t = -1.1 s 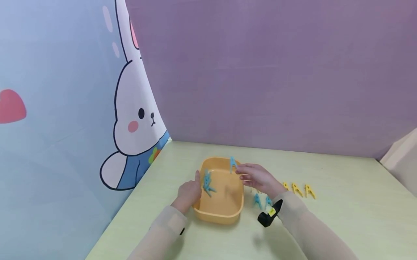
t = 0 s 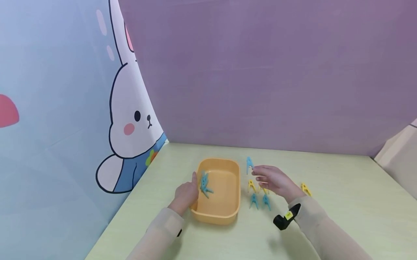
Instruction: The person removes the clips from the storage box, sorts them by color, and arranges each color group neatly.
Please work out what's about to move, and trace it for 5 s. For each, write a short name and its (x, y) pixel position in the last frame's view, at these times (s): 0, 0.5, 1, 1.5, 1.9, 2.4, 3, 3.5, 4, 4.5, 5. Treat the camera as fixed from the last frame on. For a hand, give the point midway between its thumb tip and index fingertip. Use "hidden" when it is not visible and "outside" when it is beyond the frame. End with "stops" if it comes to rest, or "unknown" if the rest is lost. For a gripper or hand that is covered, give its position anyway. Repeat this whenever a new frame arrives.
blue clothespin: (250, 165) (257, 167) (263, 169) (267, 173) (271, 178) (276, 184) (278, 195) (276, 201) stops
right hand: (252, 171) (259, 174) (264, 176) (270, 179) (273, 184) (277, 191) (279, 202) (279, 205) (279, 207) (280, 208) (279, 200)

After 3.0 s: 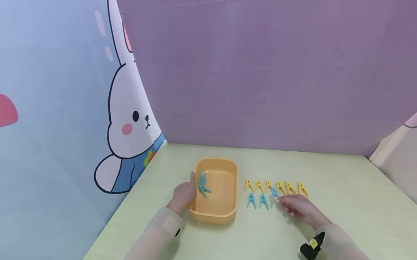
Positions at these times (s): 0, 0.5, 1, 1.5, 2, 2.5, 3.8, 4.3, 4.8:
right hand: (277, 201) (276, 204) (277, 206) (277, 207) (277, 199) (267, 186) (234, 171) (223, 169) (212, 169)

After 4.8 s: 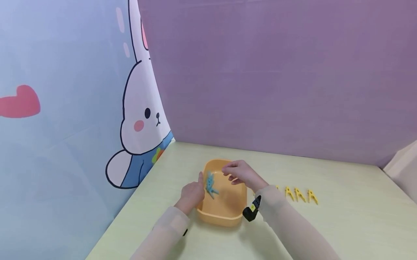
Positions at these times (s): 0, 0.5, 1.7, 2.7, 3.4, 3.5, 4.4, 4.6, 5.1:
blue clothespin: (210, 185) (210, 185) (210, 185) (211, 183) (214, 180) (215, 179) (227, 175) (230, 175) (241, 176)
right hand: (221, 171) (218, 170) (215, 170) (212, 185) (214, 176) (215, 174) (229, 171) (233, 171) (245, 173)

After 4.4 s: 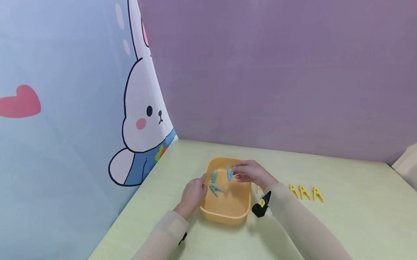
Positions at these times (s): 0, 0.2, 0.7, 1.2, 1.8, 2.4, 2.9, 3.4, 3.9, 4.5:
blue clothespin: (229, 173) (233, 174) (244, 174) (250, 176) (266, 180) (279, 185) (290, 191) (295, 194) (300, 197) (302, 203)
right hand: (231, 169) (235, 170) (248, 171) (254, 172) (269, 177) (282, 184) (294, 190) (298, 197) (304, 201) (301, 209)

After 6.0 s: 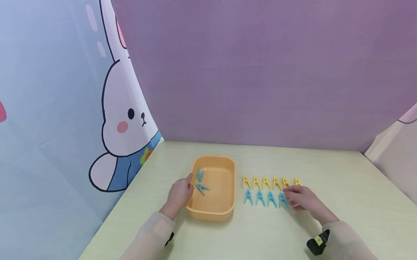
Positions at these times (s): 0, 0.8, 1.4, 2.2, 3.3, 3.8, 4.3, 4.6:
right hand: (283, 193) (264, 182) (254, 174) (238, 167) (219, 162) (206, 162) (202, 164) (201, 173)

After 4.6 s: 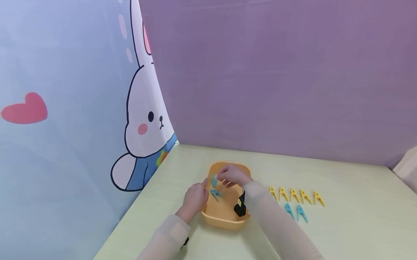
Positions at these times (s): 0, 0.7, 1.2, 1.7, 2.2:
blue clothespin: (216, 194) (216, 195) (217, 194) (215, 186) (217, 184)
right hand: (217, 179) (221, 196) (222, 193) (219, 189) (221, 185)

